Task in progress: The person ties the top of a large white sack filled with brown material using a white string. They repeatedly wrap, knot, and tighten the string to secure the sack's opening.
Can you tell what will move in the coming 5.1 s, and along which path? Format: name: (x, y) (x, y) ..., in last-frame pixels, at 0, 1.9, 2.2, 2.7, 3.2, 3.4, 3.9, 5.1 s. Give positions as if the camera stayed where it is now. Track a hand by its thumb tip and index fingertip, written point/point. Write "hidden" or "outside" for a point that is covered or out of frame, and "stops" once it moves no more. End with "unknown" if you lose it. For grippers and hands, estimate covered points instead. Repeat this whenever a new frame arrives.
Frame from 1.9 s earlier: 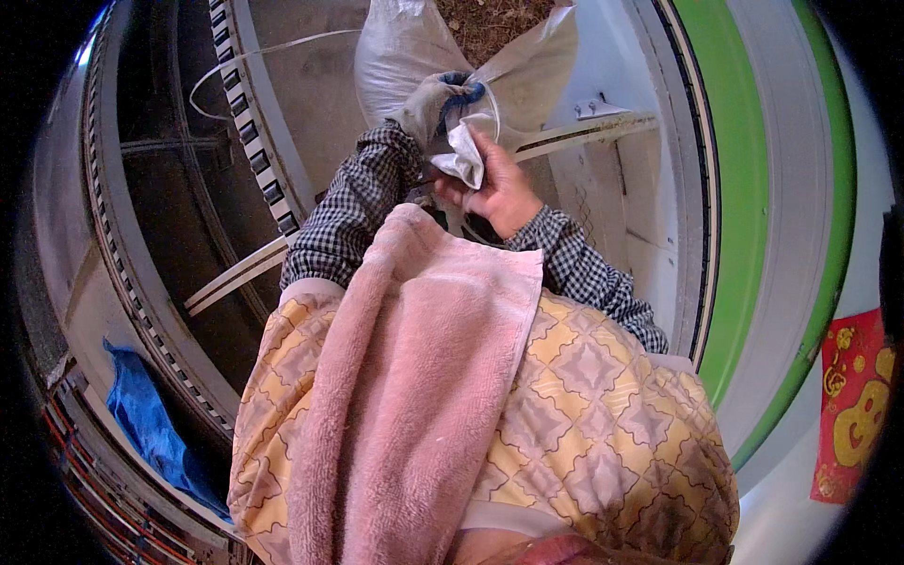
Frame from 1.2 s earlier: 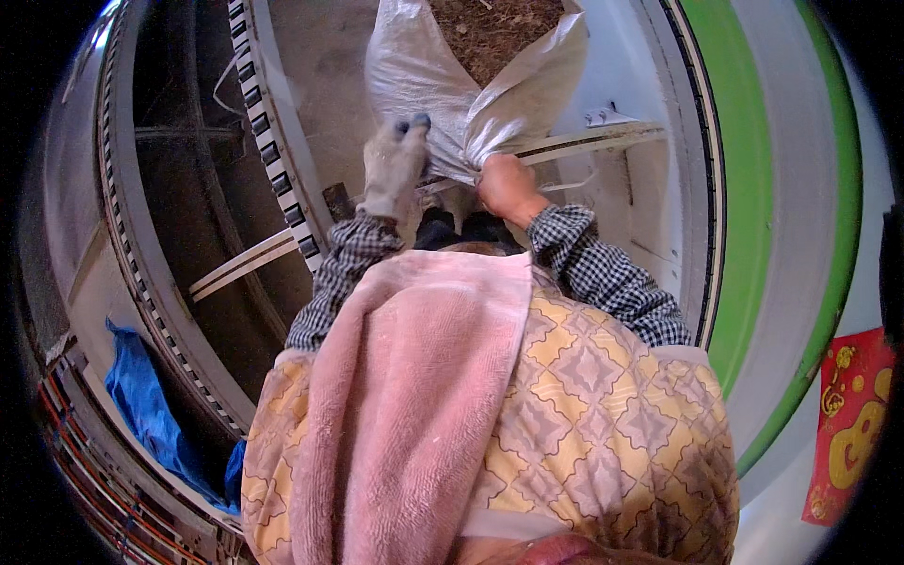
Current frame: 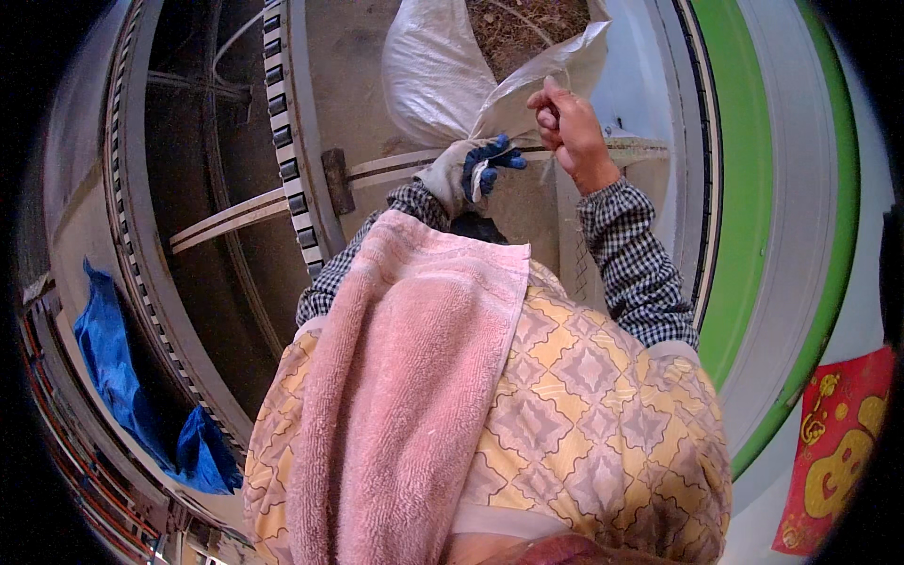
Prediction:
large white sack of brown material: (492, 59) (499, 68) (500, 58) (496, 50) (499, 63) (499, 71) (483, 74) (501, 36)
white plastic string: (530, 130) (401, 143) (449, 145) (449, 157) (463, 195) (513, 203) (518, 109) (583, 156)
left hand: (501, 143)/(512, 147) (488, 152)/(497, 151) (487, 171)/(495, 163) (494, 143)/(503, 154) (498, 142)/(510, 156) (496, 145)/(511, 150) (494, 141)/(505, 147) (490, 114)/(495, 133)
right hand: (548, 81)/(532, 104) (582, 257)/(581, 242) (478, 152)/(477, 143) (584, 332)/(580, 338) (581, 301)/(584, 301) (537, 207)/(543, 208) (541, 83)/(551, 77) (430, 149)/(426, 127)

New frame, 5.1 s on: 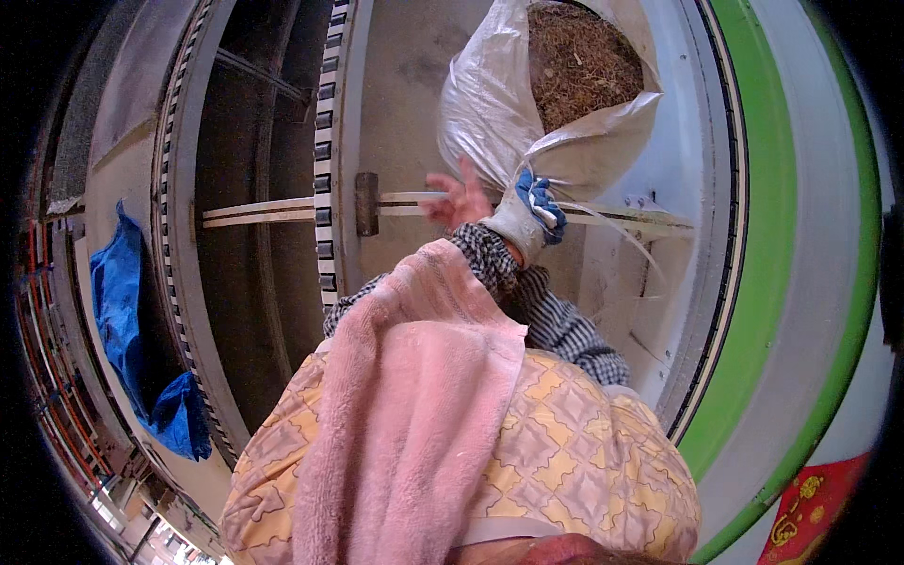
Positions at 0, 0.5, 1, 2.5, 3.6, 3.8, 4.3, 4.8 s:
large white sack of brown material: (548, 92) (548, 96) (550, 92) (556, 134) (597, 142) (597, 139) (581, 142) (564, 153)
white plastic string: (607, 226) (603, 245) (604, 241) (551, 268) (509, 330) (501, 311) (501, 301) (507, 261)
left hand: (526, 168)/(526, 188) (519, 171)/(521, 188) (516, 170)/(522, 184) (484, 193)/(500, 192) (473, 188)/(473, 220) (468, 179)/(469, 211) (474, 187)/(469, 219) (470, 186)/(488, 215)
right hand: (460, 192)/(463, 169) (491, 144)/(491, 125) (501, 128)/(487, 113) (516, 211)/(509, 211) (566, 409)/(572, 402) (551, 426)/(555, 416) (567, 279)/(555, 274) (519, 241)/(524, 229)

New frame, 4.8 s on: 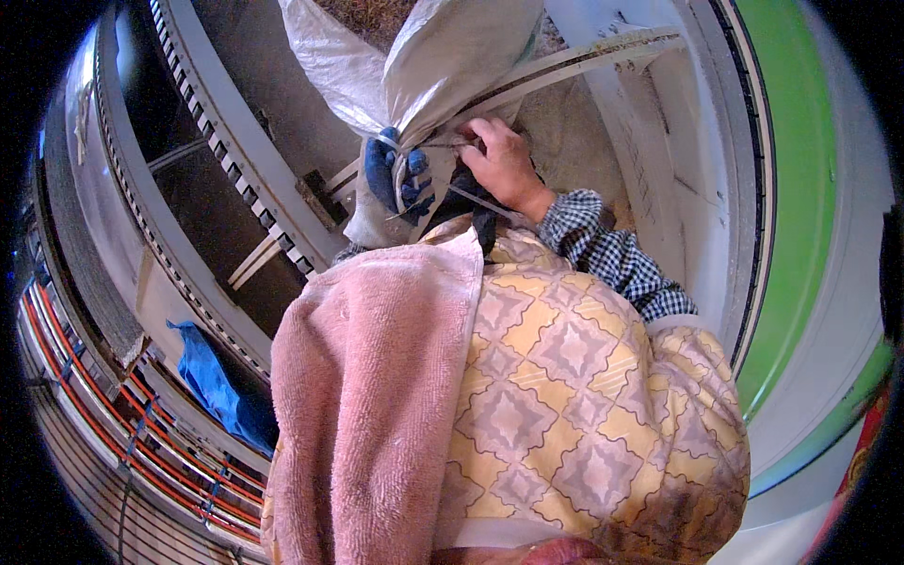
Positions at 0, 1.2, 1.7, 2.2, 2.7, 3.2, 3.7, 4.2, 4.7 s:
large white sack of brown material: (403, 54) (379, 21) (384, 6) outside outside (399, 10) outside stops
white plastic string: (459, 177) (474, 206) (538, 242) (595, 354) (610, 360) (681, 308) (713, 249) (666, 190) (648, 201)
left hand: (373, 134)/(405, 148) (380, 139)/(397, 153) (394, 143)/(398, 150) (378, 145)/(387, 150) (371, 157)/(382, 155) (337, 153)/(346, 139) (594, 152)/(597, 142) (635, 34)/(662, 48) (659, 59)/(679, 47)
right hand: (462, 148)/(465, 132) (590, 243)/(588, 237) (686, 345)/(697, 340) (719, 475)/(716, 476) (701, 311)/(704, 301) (769, 193)/(765, 176) (764, 232)/(762, 205) (716, 270)/(707, 254) (678, 287)/(673, 282)

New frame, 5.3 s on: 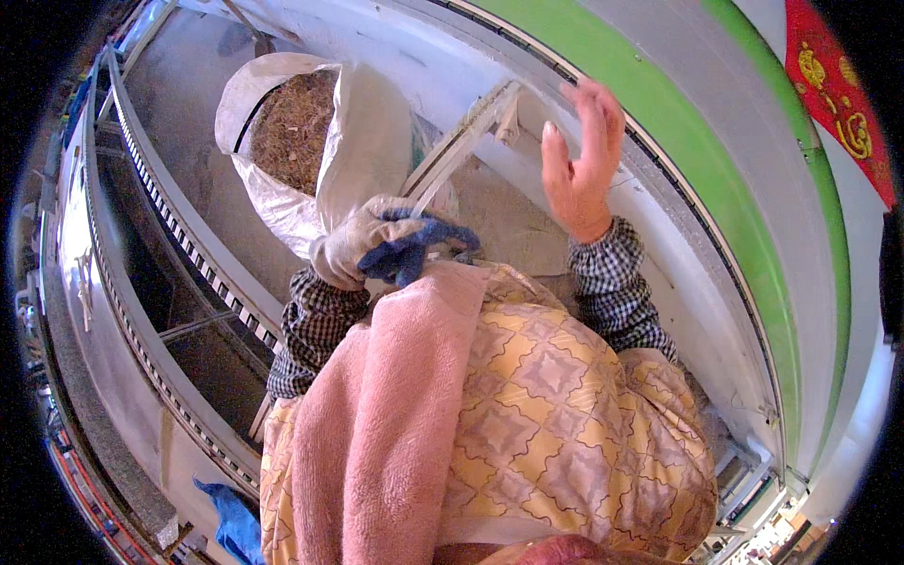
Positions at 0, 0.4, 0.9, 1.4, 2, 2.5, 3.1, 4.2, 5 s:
white plastic string: (431, 191) (417, 192) (426, 194) (447, 183) (437, 153) (430, 148) (417, 141) hidden (389, 118)
left hand: (424, 228)/(439, 232) (384, 260)/(401, 257) (394, 219)/(413, 183) (433, 196)/(442, 184) (427, 187)/(444, 173) (421, 197)/(429, 153) (413, 184)/(423, 145) (425, 195)/(428, 175) (427, 165)/(438, 141)
right hand: (556, 131)/(565, 89) (485, 171)/(472, 156) (491, 188)/(481, 180) (477, 188)/(471, 173) (449, 165)/(437, 141) (438, 163)/(429, 139) (424, 135)/(417, 136) (441, 169)/(445, 160) (442, 145)/(451, 137)

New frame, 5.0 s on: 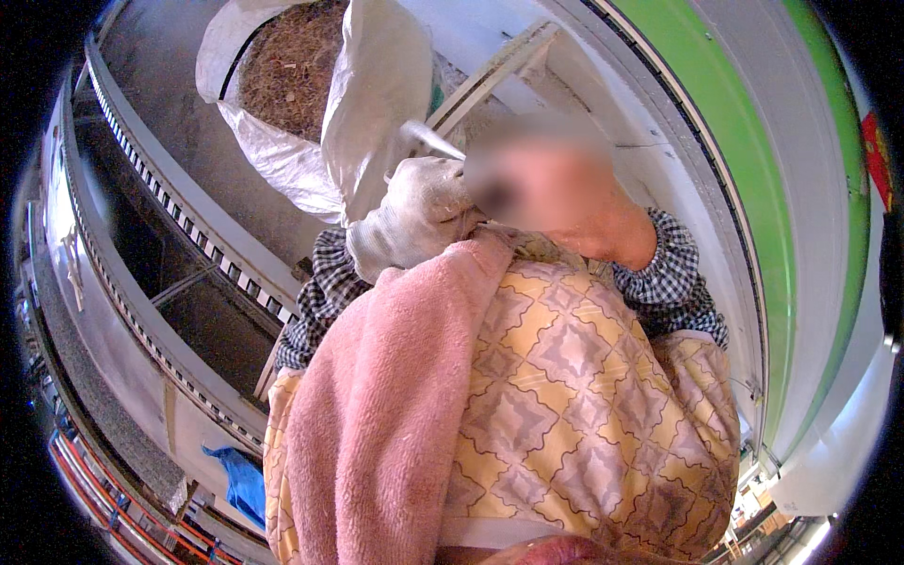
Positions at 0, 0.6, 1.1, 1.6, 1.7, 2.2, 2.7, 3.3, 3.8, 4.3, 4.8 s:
white plastic string: (441, 144) (430, 134) (296, 99) (364, 222) (380, 250) (307, 333) (209, 470) (564, 497) (639, 414) (574, 397) (496, 361)
short white string piece: hidden (548, 131) (686, 36) outside outside (168, 426) (157, 438) stops
left hand: (490, 215)/(507, 185) (393, 156)/(403, 137) (278, 128)/(302, 108) (373, 232)/(386, 214) (399, 274)/(410, 255) (329, 365)/(328, 338) (251, 498)/(254, 467) (497, 547)/(553, 478) (578, 482)/(596, 419) (563, 425)/(568, 397) (489, 409)/(488, 379)
right hand: (515, 198)/(526, 187) (623, 140)/(627, 150) (726, 92)/(712, 97) outside outside/(186, 19) (169, 485)/(161, 481) (182, 468)/(173, 451) (634, 462)/(622, 469) (712, 334)/(694, 307) (588, 390)/(585, 376) (494, 398)/(474, 388)

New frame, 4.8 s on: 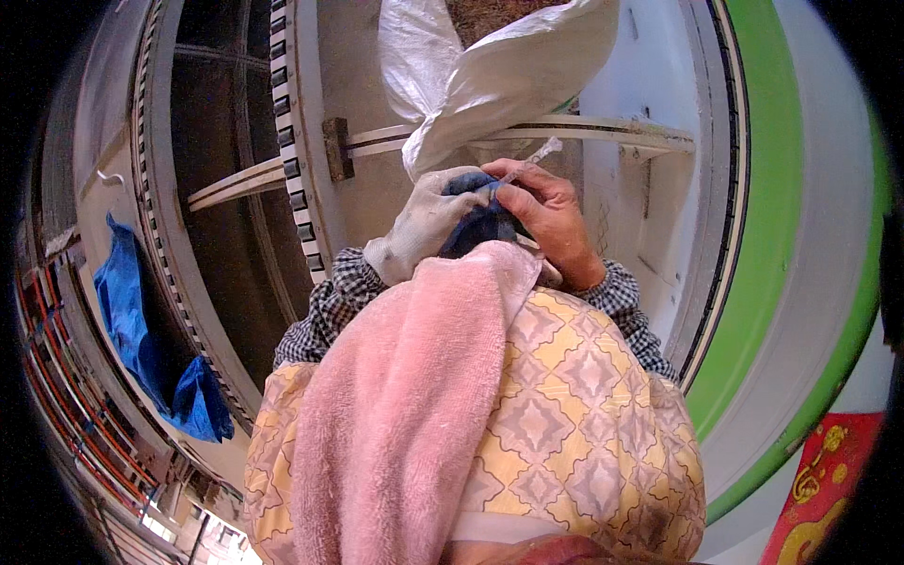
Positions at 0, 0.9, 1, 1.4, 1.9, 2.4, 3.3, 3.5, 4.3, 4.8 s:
large white sack of brown material: (487, 64) (486, 52) (487, 49) (497, 39) (502, 27) (503, 18) (495, 11) (530, 3) (519, 9) (516, 0)
white plastic string: (520, 167) (511, 118) (503, 111) hidden hidden hidden hidden hidden (453, 75) (402, 133)
left hand: (492, 199)/(496, 189) (444, 117)/(456, 128) (453, 125)/(467, 126) (462, 166)/(478, 134) (463, 89)/(490, 94) (483, 84)/(501, 84) (496, 80)/(508, 82) (497, 83)/(506, 84) (497, 52)/(504, 56) (502, 54)/(499, 62)
right hand: (502, 191)/(489, 181) (483, 117)/(481, 132) (472, 112)/(467, 133) (463, 110)/(475, 116) (473, 112)/(481, 105) (479, 117)/(488, 114) outside outside/(352, 1) (517, 121)/(507, 115) (439, 80)/(442, 77)

